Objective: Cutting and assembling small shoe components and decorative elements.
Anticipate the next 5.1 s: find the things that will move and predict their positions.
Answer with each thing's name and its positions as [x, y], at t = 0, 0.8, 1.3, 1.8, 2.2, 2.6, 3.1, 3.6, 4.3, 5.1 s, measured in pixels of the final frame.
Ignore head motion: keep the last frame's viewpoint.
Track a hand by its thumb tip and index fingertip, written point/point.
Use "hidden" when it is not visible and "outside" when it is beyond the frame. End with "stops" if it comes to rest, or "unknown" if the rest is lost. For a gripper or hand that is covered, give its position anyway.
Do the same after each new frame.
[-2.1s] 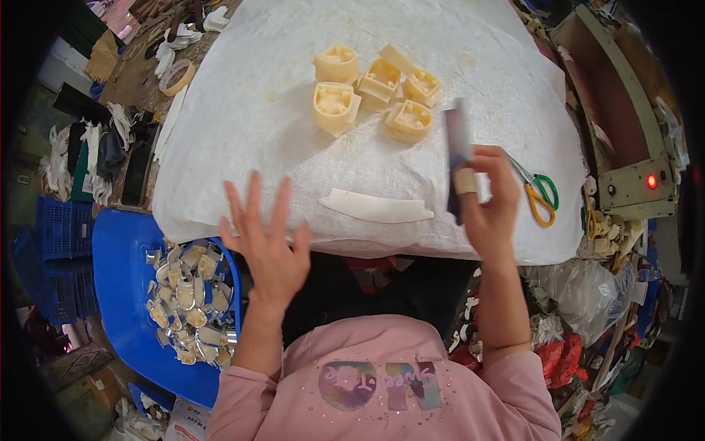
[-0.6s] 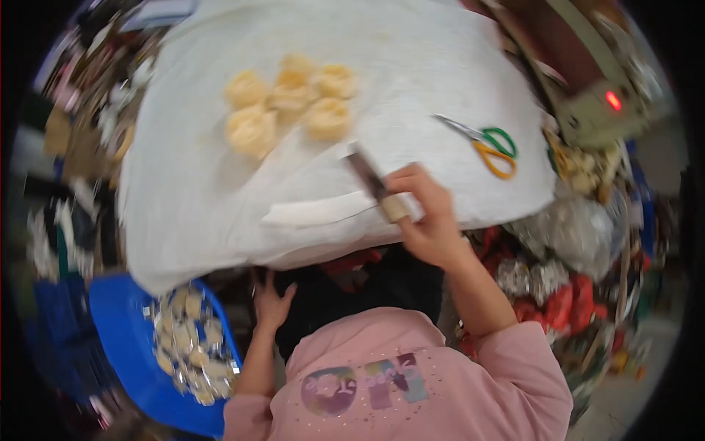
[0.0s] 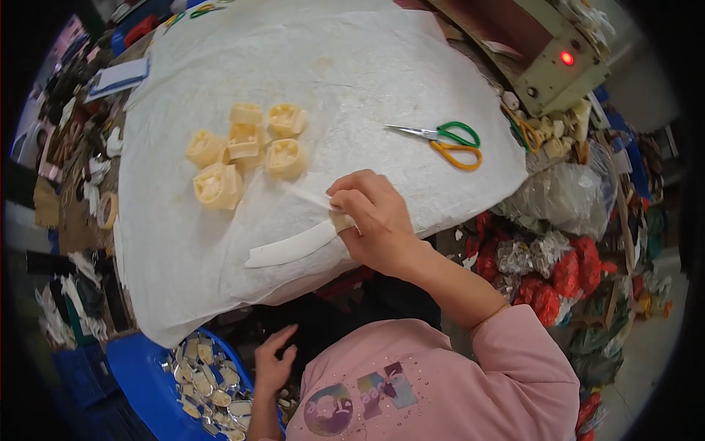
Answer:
cream plastic heel block: [285, 158] [280, 163] [305, 151] [357, 174] [360, 239] [318, 287] [320, 281] [318, 265] [324, 264] [332, 273]
curved silver and white strip: [316, 200] [243, 230] [255, 194] [263, 209] [271, 258] [272, 279] [277, 285] [284, 264] [305, 268] [319, 285]
left hand: [294, 350]/[295, 328] [224, 245]/[242, 214] [241, 207]/[261, 183] [253, 216]/[267, 193] [265, 266]/[278, 235] [273, 286]/[291, 250] [279, 288]/[294, 252] [261, 284]/[269, 260] [294, 272]/[306, 257] [308, 280]/[332, 254]
right hand: [340, 220]/[338, 208] [293, 165]/[278, 148] [316, 156]/[292, 142] [379, 173]/[367, 150] [372, 253]/[379, 207] [334, 273]/[323, 274] [333, 271]/[322, 265] [335, 274]/[325, 262] [353, 278]/[330, 271] [355, 280]/[331, 273]

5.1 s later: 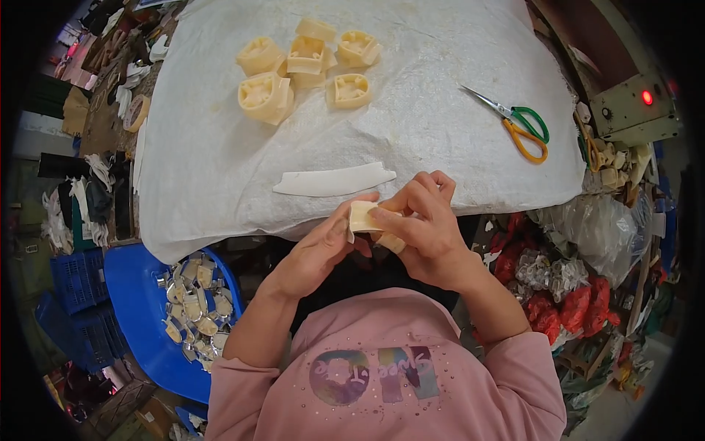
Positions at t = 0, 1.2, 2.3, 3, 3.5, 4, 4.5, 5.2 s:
cream plastic heel block: [370, 220] [384, 237] [387, 241] [363, 222] [386, 232] [382, 228] [394, 240] [394, 225]
curved silver and white strip: [351, 230] [366, 220] [367, 225] [389, 195] [405, 217] [402, 231] [413, 244] [410, 216]
left hand: [342, 221]/[374, 200] [359, 233]/[359, 213] [378, 243]/[375, 227] [361, 236]/[358, 240] [383, 253]/[383, 253] [380, 248]/[381, 246] [389, 252]/[380, 254] [382, 233]/[374, 225]
right hand: [391, 236]/[370, 219] [396, 247]/[382, 222] [396, 243]/[379, 229] [420, 219]/[411, 209] [431, 224]/[407, 220] [410, 224]/[384, 218] [405, 243]/[387, 198] [410, 229]/[406, 195]

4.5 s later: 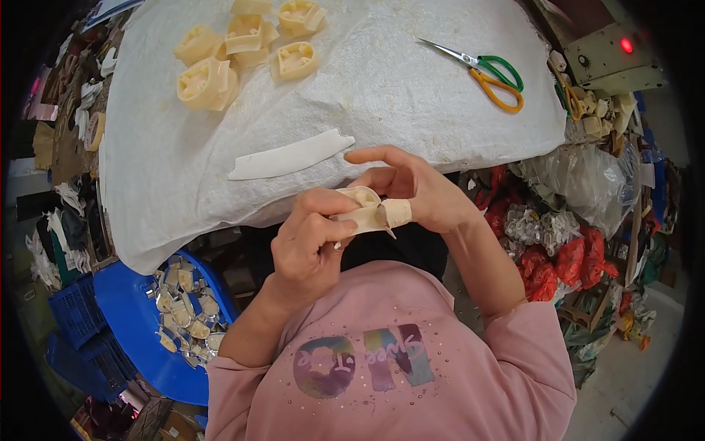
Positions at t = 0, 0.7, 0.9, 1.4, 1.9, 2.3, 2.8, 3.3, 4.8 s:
cream plastic heel block: [358, 211] [355, 194] [361, 195] [367, 204] [365, 195] [376, 192] [358, 209] [359, 216] [352, 203]
curved silver and white strip: [381, 212] [372, 182] [374, 179] [343, 196] [380, 184] [348, 192] [333, 206] [357, 189] [349, 174]
left hand: [355, 224]/[343, 229] [343, 205]/[333, 198] [353, 200]/[343, 192] [360, 198]/[353, 190] [358, 198]/[351, 191] [334, 221]/[342, 142] [340, 189]/[356, 153] [339, 190]/[350, 145] [320, 177]/[341, 164]
right hand: [370, 212]/[348, 166] [374, 197]/[365, 159] [371, 188]/[366, 175] [375, 179]/[379, 177] [385, 165]/[370, 143] [379, 222]/[394, 125] [357, 235]/[383, 149] [372, 183]/[364, 153] [365, 188]/[356, 165]

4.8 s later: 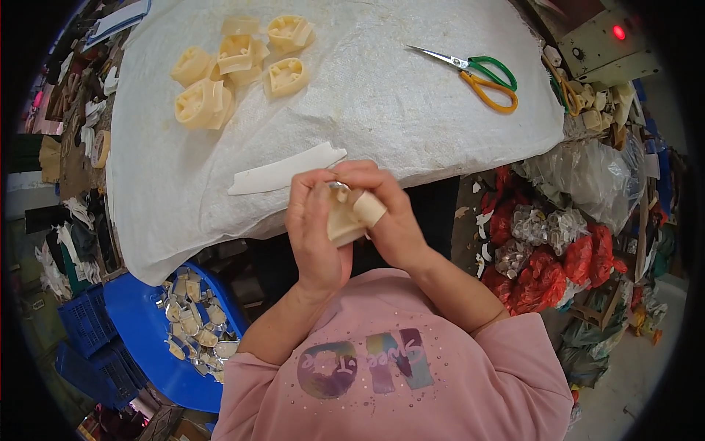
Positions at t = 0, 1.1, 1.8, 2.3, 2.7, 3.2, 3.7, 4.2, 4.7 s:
cream plastic heel block: [344, 215] [336, 203] [338, 200] [348, 202] [337, 206] [347, 221] [352, 205] [341, 198] [334, 200]
curved silver and white strip: [339, 186] [334, 171] [327, 167] [365, 199] [335, 178] [338, 197] [339, 178] [350, 171] [345, 208]
left hand: [311, 192]/[332, 177] [300, 179]/[337, 157] [281, 175]/[332, 150] [380, 246]/[326, 162] [340, 221]/[319, 166] [357, 233]/[339, 187] [364, 207]/[333, 179] [352, 205]/[334, 175] [343, 216]/[309, 157]
right hand: [356, 199]/[346, 178] [361, 202]/[338, 170] [371, 189]/[349, 154] [360, 204]/[353, 172] [364, 155]/[346, 166] [356, 193]/[352, 189] [367, 175]/[348, 164] [349, 206]/[351, 153] [372, 192]/[345, 157]

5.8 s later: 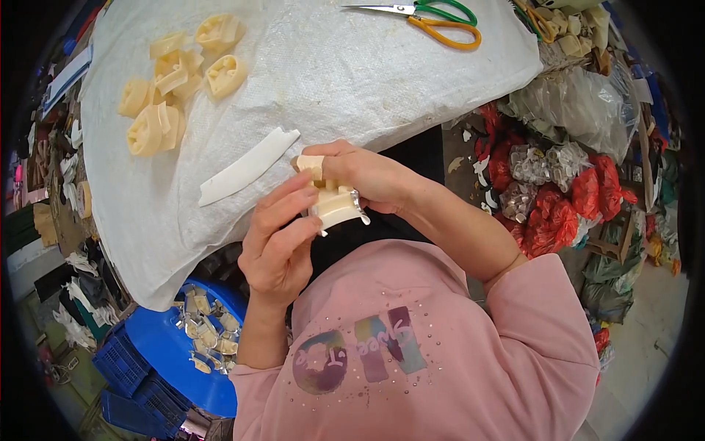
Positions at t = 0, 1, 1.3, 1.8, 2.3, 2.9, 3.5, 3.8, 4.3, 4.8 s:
cream plastic heel block: [336, 205] [346, 116] [340, 120] [334, 120] [335, 120] [338, 119] stops
curved silver and white strip: [356, 200] [344, 135] [341, 139] [339, 139] [340, 140] [340, 139] stops
green and orange handled scissors: [413, 12] [443, 27] [450, 151] [413, 151] [409, 153] [463, 129] [511, 43] [468, 30] [456, 30] [469, 38]
left hand: [324, 222]/[317, 220] [337, 146]/[344, 122] [333, 148]/[341, 126] [330, 147]/[334, 128] stops
right hand: [314, 165]/[301, 178] [471, 63]/[452, 15] [447, 200]/[435, 148] [412, 199]/[394, 181] [404, 201]/[389, 181] [465, 191]/[465, 131] [480, 64]/[466, 19] [431, 56]/[419, 22] [413, 57]/[398, 20] [428, 66]/[412, 32]

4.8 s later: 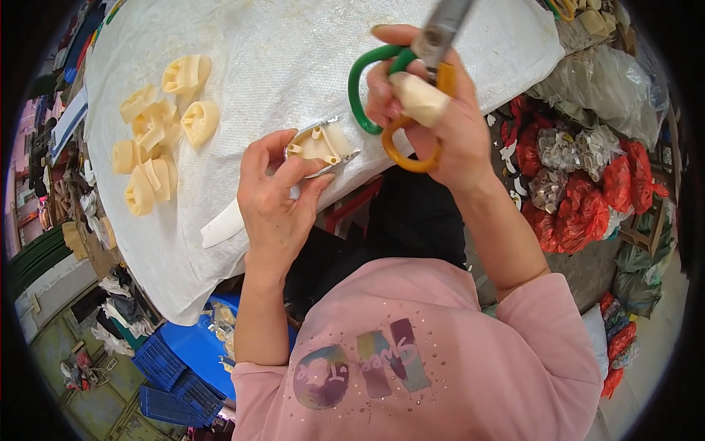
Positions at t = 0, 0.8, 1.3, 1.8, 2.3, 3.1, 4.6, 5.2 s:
cream plastic heel block: [321, 147] [315, 145] [315, 144] [245, 206] [222, 339] hidden hidden hidden
curved silver and white strip: [327, 169] [324, 166] [324, 165] [255, 227] [231, 340] hidden hidden hidden
curved silver and white strip: [224, 225] [224, 225] [224, 225] [224, 225] [224, 225] [225, 224] [275, 271] [283, 274]
green and orange handled scissors: [427, 57] [402, 97] [399, 96] [405, 92] [425, 15] [392, 37] stops
left hand: [317, 179]/[313, 165] [311, 171]/[307, 159] [316, 174]/[309, 161] [263, 236]/[246, 227] [236, 334]/[214, 340] [236, 284]/[218, 279] [275, 270]/[291, 260] [283, 273]/[301, 264]
right hand: [396, 90]/[371, 42] [386, 129]/[360, 71] [378, 137]/[351, 75] [395, 117]/[380, 52] [449, 26]/outside [256, 218]/[243, 209] [269, 252]/[243, 235] [285, 251]/[246, 240]

